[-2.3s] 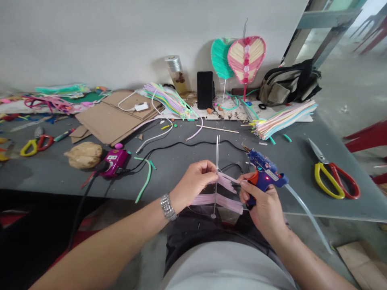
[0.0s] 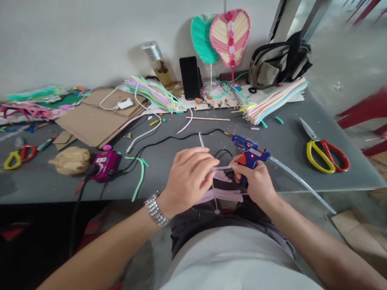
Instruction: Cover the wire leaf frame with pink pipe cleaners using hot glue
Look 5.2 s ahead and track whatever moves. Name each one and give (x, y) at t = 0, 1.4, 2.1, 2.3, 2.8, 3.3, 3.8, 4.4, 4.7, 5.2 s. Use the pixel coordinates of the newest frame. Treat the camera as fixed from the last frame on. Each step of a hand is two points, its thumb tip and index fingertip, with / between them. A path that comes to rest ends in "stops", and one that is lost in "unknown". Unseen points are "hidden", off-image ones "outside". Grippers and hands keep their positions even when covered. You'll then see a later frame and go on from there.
wire leaf frame with pink pipe cleaners: (214, 188) (213, 162) (216, 161) (216, 161) (217, 161) (218, 162) stops
blue hot glue gun: (249, 151) (230, 181) (233, 183) (231, 185) (227, 184) (227, 182) (230, 181) (233, 182) (234, 181) (235, 180)
left hand: (211, 170)/(218, 165) (196, 174)/(195, 170) (200, 175)/(196, 174) (201, 175)/(197, 174) (201, 176)/(200, 173) (203, 175)/(200, 175) stops
right hand: (233, 165)/(236, 163) (220, 193)/(225, 197) (223, 193)/(226, 192) (221, 193)/(227, 195) (220, 191)/(225, 192) (221, 191)/(227, 193) (223, 191)/(231, 194) (224, 192)/(231, 193) stops

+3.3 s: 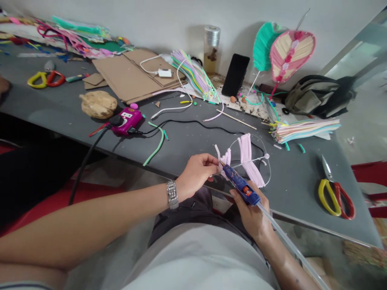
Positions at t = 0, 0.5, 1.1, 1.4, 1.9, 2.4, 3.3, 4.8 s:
blue hot glue gun: (242, 184) (244, 185) (246, 186) (247, 186) (249, 185) (249, 187) (248, 187) (315, 178)
right hand: (234, 190)/(237, 194) (235, 191)/(240, 197) (235, 192)/(239, 196) (237, 192)/(237, 193) (238, 191)/(238, 196) (238, 192)/(239, 194) (239, 192)/(243, 199) (301, 182)/(294, 187)

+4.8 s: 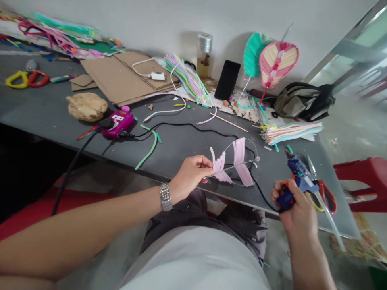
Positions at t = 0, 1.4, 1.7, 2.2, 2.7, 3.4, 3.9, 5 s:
wire leaf frame with pink pipe cleaners: (235, 164) (241, 190) (243, 192) (238, 190) (250, 176) (254, 175) (261, 175) (261, 174)
blue hot glue gun: (301, 177) hidden hidden (289, 182) stops
left hand: (216, 172)/(212, 169) (225, 185)/(222, 184) (228, 183)/(224, 182) (226, 183)/(222, 182) (230, 183)/(226, 182) (231, 180)/(230, 178) (237, 180)/(232, 178) (234, 176)/(236, 174)
right hand: (289, 181)/(283, 186) (227, 171)/(224, 174) (232, 171)/(228, 174) (230, 176)/(228, 184) (234, 190)/(232, 200) (233, 189)/(227, 195) (236, 187)/(231, 191) (235, 185)/(231, 186)

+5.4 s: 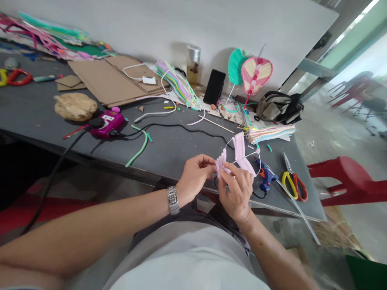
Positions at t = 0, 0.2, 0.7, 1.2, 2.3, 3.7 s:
wire leaf frame with pink pipe cleaners: (238, 159) (230, 150) (227, 158) (214, 157) (213, 157) (210, 152)
left hand: (221, 167)/(216, 165) (221, 163)/(214, 161) (222, 173)/(213, 170) (210, 181)/(206, 182) (208, 180)/(205, 183) (224, 177)/(221, 184)
right hand: (224, 177)/(219, 176) (218, 185)/(217, 187) (216, 184)/(214, 191) (216, 195)/(214, 201) (215, 196)/(214, 202) (218, 191)/(215, 198)

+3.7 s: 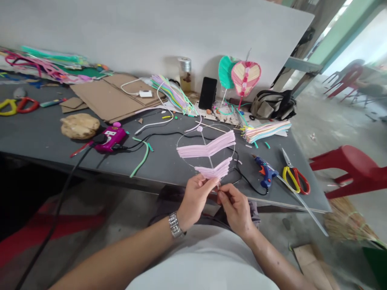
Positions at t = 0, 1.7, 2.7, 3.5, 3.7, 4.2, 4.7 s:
wire leaf frame with pink pipe cleaners: (208, 155) (212, 160) (215, 159) (222, 156) (217, 158) (217, 151) (184, 168)
left hand: (222, 177)/(221, 184) (223, 182)/(216, 190) (219, 180)/(214, 184) (211, 175)/(214, 178) (219, 179)/(217, 184) (206, 173)/(208, 176) (183, 172)/(185, 175)
right hand: (219, 192)/(217, 198) (228, 183)/(224, 184) (215, 195)/(217, 197) (221, 190)/(224, 192) (217, 193)/(220, 196) (222, 189)/(221, 191) (217, 180)/(214, 185)

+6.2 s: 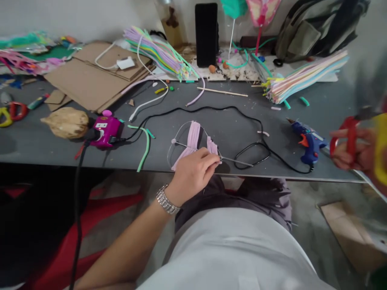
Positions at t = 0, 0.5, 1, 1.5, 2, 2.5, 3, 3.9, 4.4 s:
large scissors with yellow and red handles: (291, 165) (254, 184) (250, 184) (249, 186) (249, 183) (247, 186) (247, 186) (272, 187) hidden
left hand: (215, 163)/(218, 164) (210, 163)/(212, 166) (209, 161)/(211, 163) (209, 161)/(210, 164) (208, 160)/(210, 164) (210, 161)/(210, 164) (211, 162)/(210, 164) (190, 142)/(188, 142) (173, 115)/(172, 117)

